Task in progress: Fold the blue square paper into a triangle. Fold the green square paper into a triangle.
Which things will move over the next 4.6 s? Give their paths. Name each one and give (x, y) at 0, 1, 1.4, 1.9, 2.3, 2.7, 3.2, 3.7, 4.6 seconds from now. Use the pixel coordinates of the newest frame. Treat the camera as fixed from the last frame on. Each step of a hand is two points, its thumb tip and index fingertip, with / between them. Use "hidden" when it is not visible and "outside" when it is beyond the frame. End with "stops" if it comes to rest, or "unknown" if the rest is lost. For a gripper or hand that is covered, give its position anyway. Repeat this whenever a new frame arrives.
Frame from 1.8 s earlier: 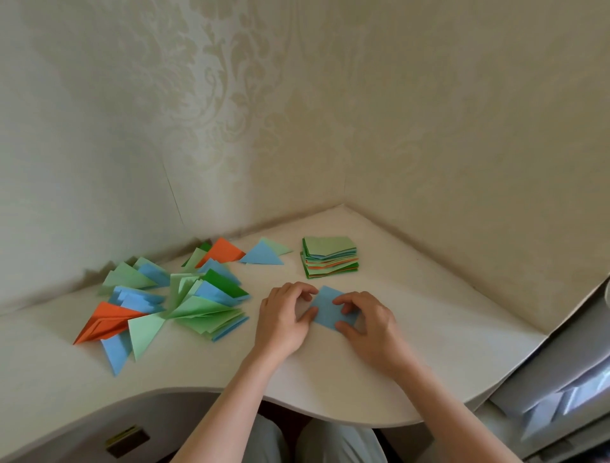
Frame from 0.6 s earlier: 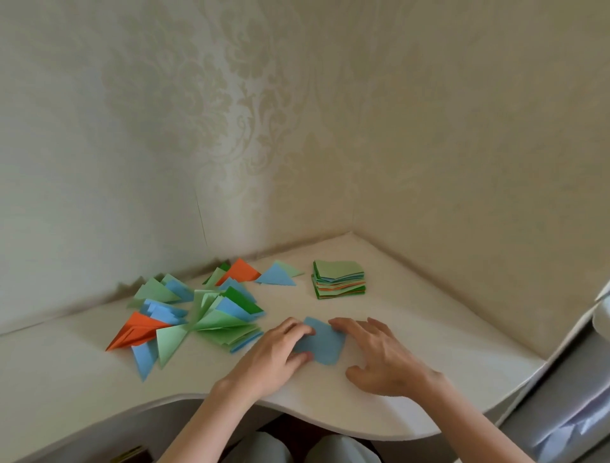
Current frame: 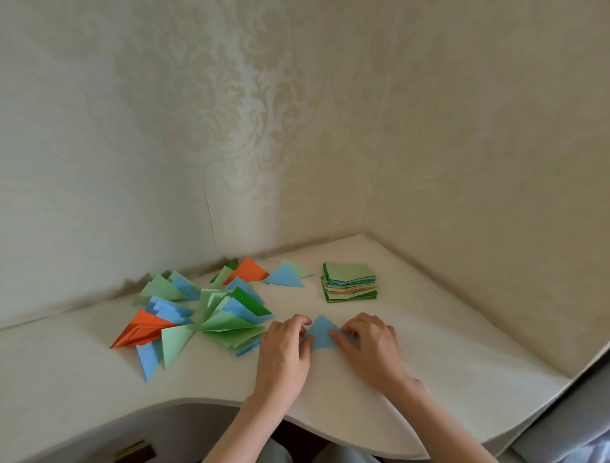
blue paper: (322, 333) (326, 335) (323, 326) (292, 281) stops
light green paper: (349, 271) (349, 271) (349, 271) (346, 268) (343, 275) (353, 292) (361, 324) (354, 329) (354, 331)
left hand: (311, 336)/(311, 325) (320, 326)/(309, 317) (311, 320)/(312, 304) (286, 283)/(282, 270) (316, 302)/(317, 283) (335, 329)/(333, 303) (355, 342)/(349, 335) (344, 340)/(350, 325) (342, 337)/(341, 336)
right hand: (332, 328)/(340, 336) (341, 336)/(338, 325) (339, 328)/(341, 312) (333, 283)/(340, 268) (338, 285)/(339, 286) (354, 303)/(356, 301) (354, 342)/(354, 339) (363, 346)/(357, 332) (361, 352)/(362, 350)

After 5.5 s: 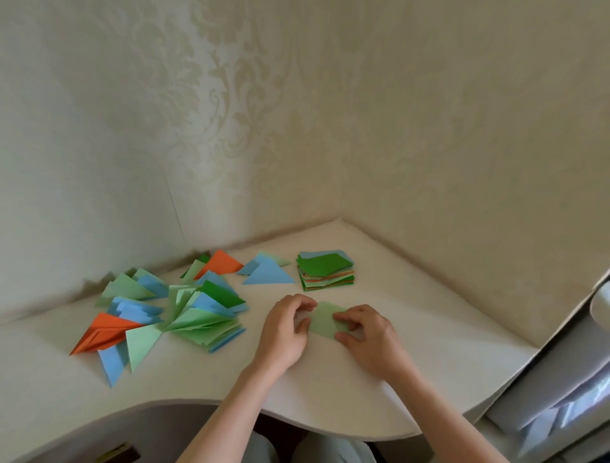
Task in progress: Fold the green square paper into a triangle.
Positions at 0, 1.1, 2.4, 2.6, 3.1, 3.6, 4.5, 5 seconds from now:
light green paper: (326, 320) (303, 321) (303, 320) (302, 314) (266, 281) stops
dark green paper: (324, 264) (324, 264) (324, 264) (324, 264) (319, 263) (320, 266) (338, 304) (338, 318)
left hand: (306, 319)/(317, 307) (287, 328)/(290, 314) (303, 319)/(289, 306) (294, 309)/(290, 311) (259, 274)/(254, 266) (280, 279)/(282, 265) (301, 322)/(303, 302) (331, 327)/(327, 313)
right hand: (337, 333)/(334, 314) (316, 327)/(320, 317) (317, 318)/(315, 314) (317, 307)/(318, 305) (318, 274)/(314, 273) (332, 278)/(326, 276) (335, 326)/(337, 320) (333, 333)/(333, 318)

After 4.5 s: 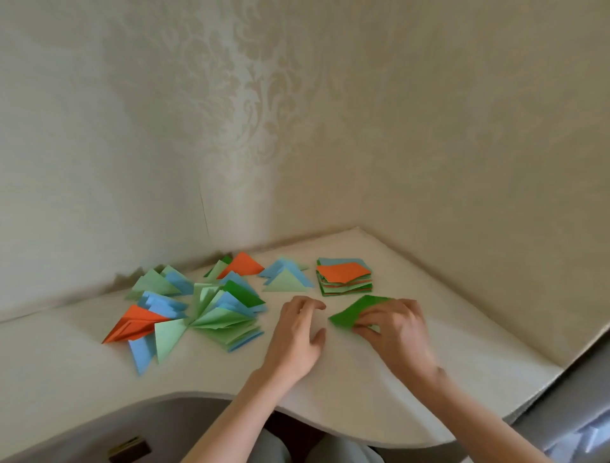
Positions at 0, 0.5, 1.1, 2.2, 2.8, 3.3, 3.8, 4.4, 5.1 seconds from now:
dark green paper: (358, 310) (358, 325) (357, 326) (348, 328) (346, 331) (352, 336) (322, 330) (316, 328) (318, 327)
left hand: (321, 326)/(324, 307) (350, 333)/(346, 319) (329, 331)/(344, 318) (344, 331)/(339, 314) (325, 330)/(335, 317) (363, 353)/(350, 319) (303, 336)/(312, 322) (311, 324)/(306, 311) (319, 323)/(309, 306)
right hand: (354, 333)/(357, 326) (353, 339)/(353, 325) (352, 344)/(356, 332) (349, 337)/(358, 337) (358, 346)/(357, 321) (394, 352)/(367, 314) (337, 344)/(333, 318) (322, 326)/(329, 313) (331, 323)/(329, 314)

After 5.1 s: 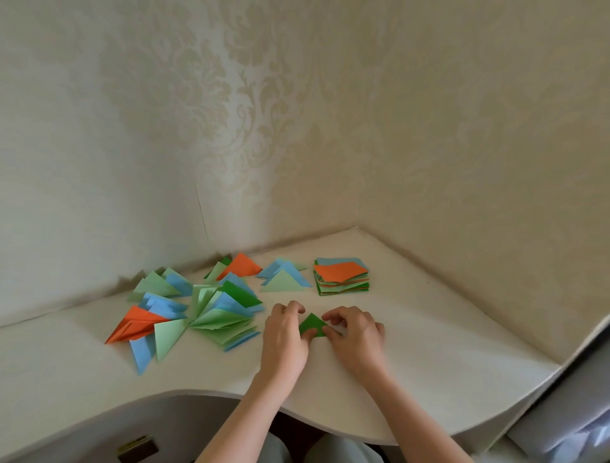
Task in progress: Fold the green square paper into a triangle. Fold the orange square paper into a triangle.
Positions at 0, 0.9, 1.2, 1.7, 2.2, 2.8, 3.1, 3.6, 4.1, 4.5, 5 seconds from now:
dark green paper: (313, 326) (289, 293) (292, 294) (285, 293) stops
orange paper: (340, 272) (332, 272) (341, 277) (353, 322) (348, 325) (347, 326) (342, 326) (341, 329) (345, 332) (349, 334) (335, 342)
left hand: (314, 322)/(304, 305) (282, 287)/(286, 284) (297, 287)/(294, 278) (337, 344)/(340, 325) (342, 334)/(343, 319) (321, 340)/(342, 322) (323, 337)/(339, 326) (336, 333)/(337, 319) (330, 331)/(336, 314) (340, 343)/(353, 324) (335, 354)/(337, 329)
right hand: (326, 321)/(324, 313) (329, 287)/(332, 285) (345, 291)/(343, 288) (342, 346)/(337, 346) (343, 341)/(344, 321) (349, 338)/(353, 341) (351, 334)/(351, 331) (348, 338)/(354, 342) (352, 345)/(350, 321) (353, 343)/(352, 326) (387, 356)/(351, 319)

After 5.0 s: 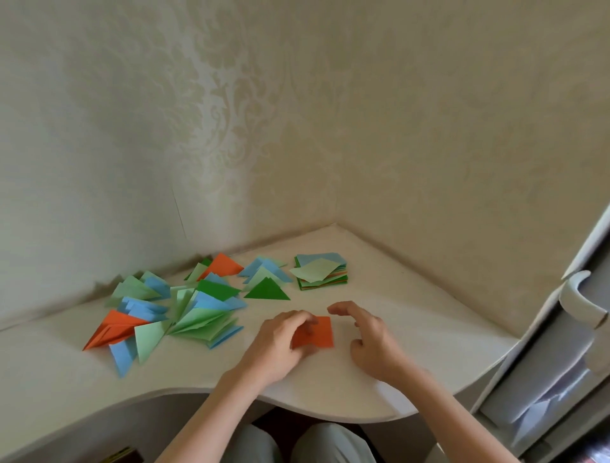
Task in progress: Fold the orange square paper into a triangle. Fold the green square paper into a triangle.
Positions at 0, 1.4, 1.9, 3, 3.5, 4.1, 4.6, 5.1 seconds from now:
orange paper: (315, 332) (296, 319) (297, 319) (261, 297) stops
light green paper: (315, 270) (315, 270) (315, 270) (324, 316) (323, 312) (323, 314) (321, 317) (318, 318)
left hand: (316, 343)/(318, 320) (286, 318)/(285, 305) (298, 317)/(293, 303) (293, 310)/(300, 298) (314, 322)/(315, 309) (304, 334)/(318, 316) (297, 330)/(310, 322) (312, 323)/(310, 310)
right hand: (365, 342)/(331, 310) (309, 320)/(310, 307) (303, 318)/(309, 306) (323, 339)/(323, 340) (315, 325)/(318, 316) (319, 330)/(324, 328) (325, 328)/(327, 328) (321, 329)/(327, 332)

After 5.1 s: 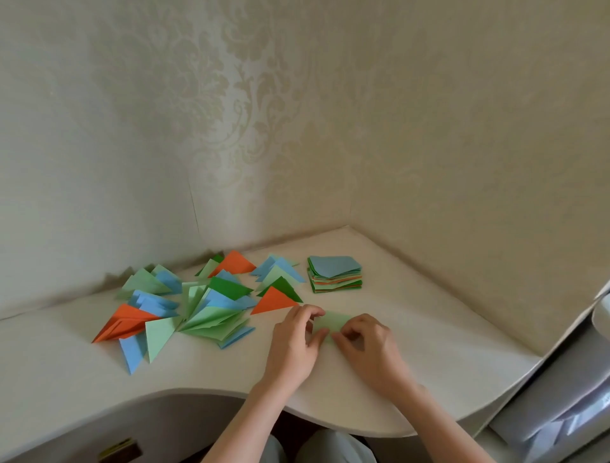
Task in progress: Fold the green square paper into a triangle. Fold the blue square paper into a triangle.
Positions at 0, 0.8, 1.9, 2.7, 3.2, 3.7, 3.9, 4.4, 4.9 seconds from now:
light green paper: (331, 323) (333, 328) (306, 327) (303, 328) (305, 327) (279, 310) (278, 307) (282, 307) (283, 308)
left hand: (326, 328)/(325, 315) (309, 325)/(321, 314) (292, 329)/(301, 320) (282, 330)/(290, 321) (307, 323)/(298, 306) (272, 302)/(271, 292) (270, 302)/(272, 296) (268, 309)/(277, 305) (274, 304)/(280, 293)
right hand: (335, 335)/(341, 339) (346, 342)/(355, 338) (315, 335)/(315, 319) (319, 329)/(321, 320) (319, 327)/(320, 318) (336, 278)/(336, 268) (328, 277)/(329, 267) (320, 275)/(325, 269) (328, 284)/(334, 290)

